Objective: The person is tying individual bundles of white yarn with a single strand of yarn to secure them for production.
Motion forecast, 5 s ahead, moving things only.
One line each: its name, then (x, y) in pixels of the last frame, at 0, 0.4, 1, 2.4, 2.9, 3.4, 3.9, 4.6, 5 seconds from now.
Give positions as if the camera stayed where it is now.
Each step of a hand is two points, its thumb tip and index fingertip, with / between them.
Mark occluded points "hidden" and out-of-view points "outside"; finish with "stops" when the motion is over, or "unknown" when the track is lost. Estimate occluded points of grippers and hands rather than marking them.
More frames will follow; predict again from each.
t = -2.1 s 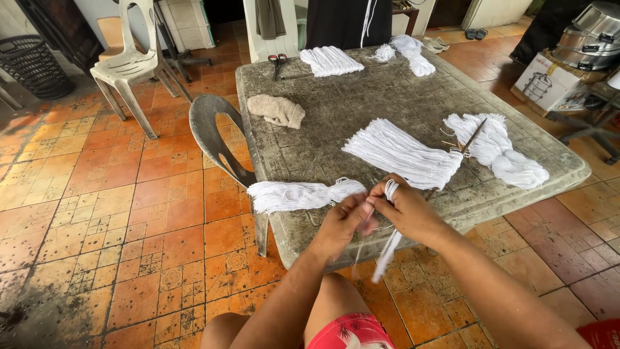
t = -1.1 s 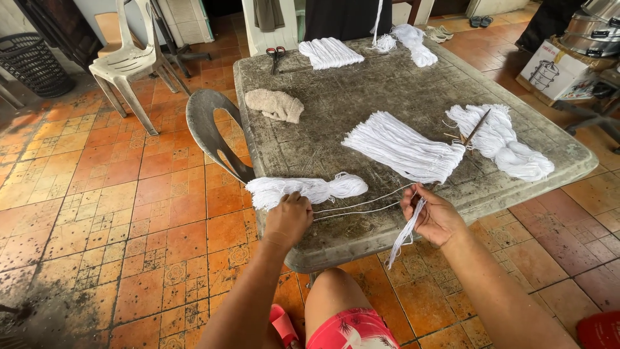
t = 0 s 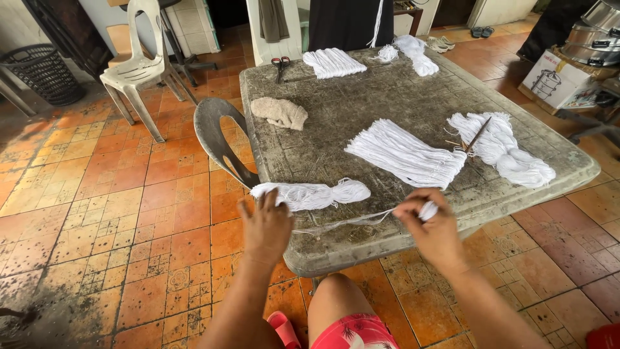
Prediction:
small bunch of white yarn strands: (427, 210) (376, 257) (365, 265) (406, 243) (388, 176) (372, 174) (535, 124) (383, 247) (404, 232)
single white yarn strand: (349, 223) (326, 234) (352, 227) (388, 218) hidden hidden hidden hidden hidden
left hand: (294, 213)/(290, 215) (360, 238)/(363, 232) (349, 227)/(350, 226) (366, 226)/(367, 224) (333, 201)/(331, 197) (332, 201)/(330, 197) (329, 196)/(330, 193) (355, 217)/(355, 219) (312, 221)/(311, 223)
right hand: (399, 210)/(400, 210) (365, 235)/(365, 231) (358, 235)/(359, 235) (425, 206)/(416, 199) (371, 184)/(372, 182) (360, 184)/(361, 182) (491, 111)/(492, 116) (375, 214)/(368, 219) (413, 195)/(412, 200)

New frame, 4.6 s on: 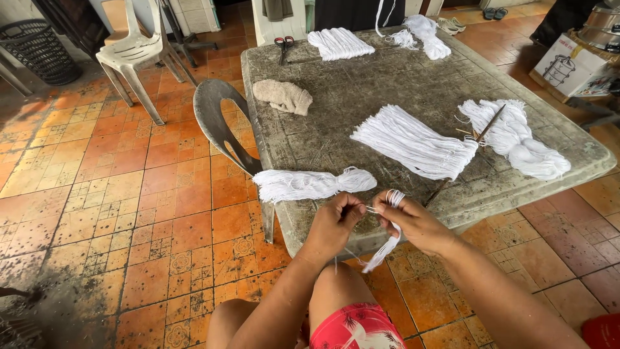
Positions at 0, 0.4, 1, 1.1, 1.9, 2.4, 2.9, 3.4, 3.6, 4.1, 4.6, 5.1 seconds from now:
small bunch of white yarn strands: (391, 239) (412, 224) (415, 223) (417, 223) (439, 219) (450, 201) (397, 229) (361, 261) (389, 226) (377, 251) (397, 244) (391, 172)
single white yarn strand: (369, 210) (362, 201) (367, 205) (368, 205) (373, 202) (362, 224) (346, 228) (351, 220) (354, 225) (359, 225) (383, 218) hidden
left hand: (362, 208)/(362, 209) (317, 211)/(315, 212) (326, 208)/(323, 208) (326, 208)/(321, 209) (305, 221)/(297, 216) (312, 205)/(312, 198) (352, 229)/(352, 226) (347, 222)/(348, 219) (349, 231)/(352, 228) (355, 229)/(354, 227) (359, 219)/(360, 221) (336, 188)/(334, 183)
right hand: (384, 205)/(376, 210) (423, 186)/(422, 191) (427, 187)/(425, 191) (430, 185)/(426, 189) (447, 186)/(443, 178) (406, 201)/(416, 191) (363, 227)/(368, 204) (357, 229)/(356, 227) (362, 226)/(361, 225) (374, 221)/(370, 224) (408, 222)/(393, 197) (371, 179)/(369, 174)

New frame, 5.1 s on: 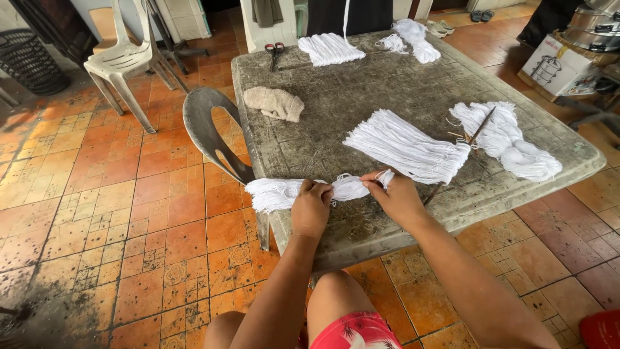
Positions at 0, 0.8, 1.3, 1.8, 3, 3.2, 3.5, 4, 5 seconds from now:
small bunch of white yarn strands: (386, 178) (364, 176) (449, 167) (405, 229) (411, 231) (415, 233) (425, 221) (356, 283) (355, 272)
single white yarn strand: hidden hidden (386, 207) (356, 214) (352, 219) (358, 214) (361, 212) (311, 266) (320, 276)
left hand: (331, 194)/(329, 190) (329, 193)/(329, 190) (325, 186)/(330, 179) (318, 216)/(316, 224) (292, 225)/(289, 225) (287, 221)/(286, 222) (286, 218)/(286, 219) (333, 270)/(335, 246) (312, 283)/(310, 279)
right hand: (366, 185)/(364, 181) (355, 182)/(353, 185) (429, 177)/(421, 183) (406, 208)/(404, 208) (417, 202)/(412, 192) (427, 196)/(422, 186) (433, 198)/(441, 179) (335, 266)/(336, 239) (327, 273)/(327, 274)

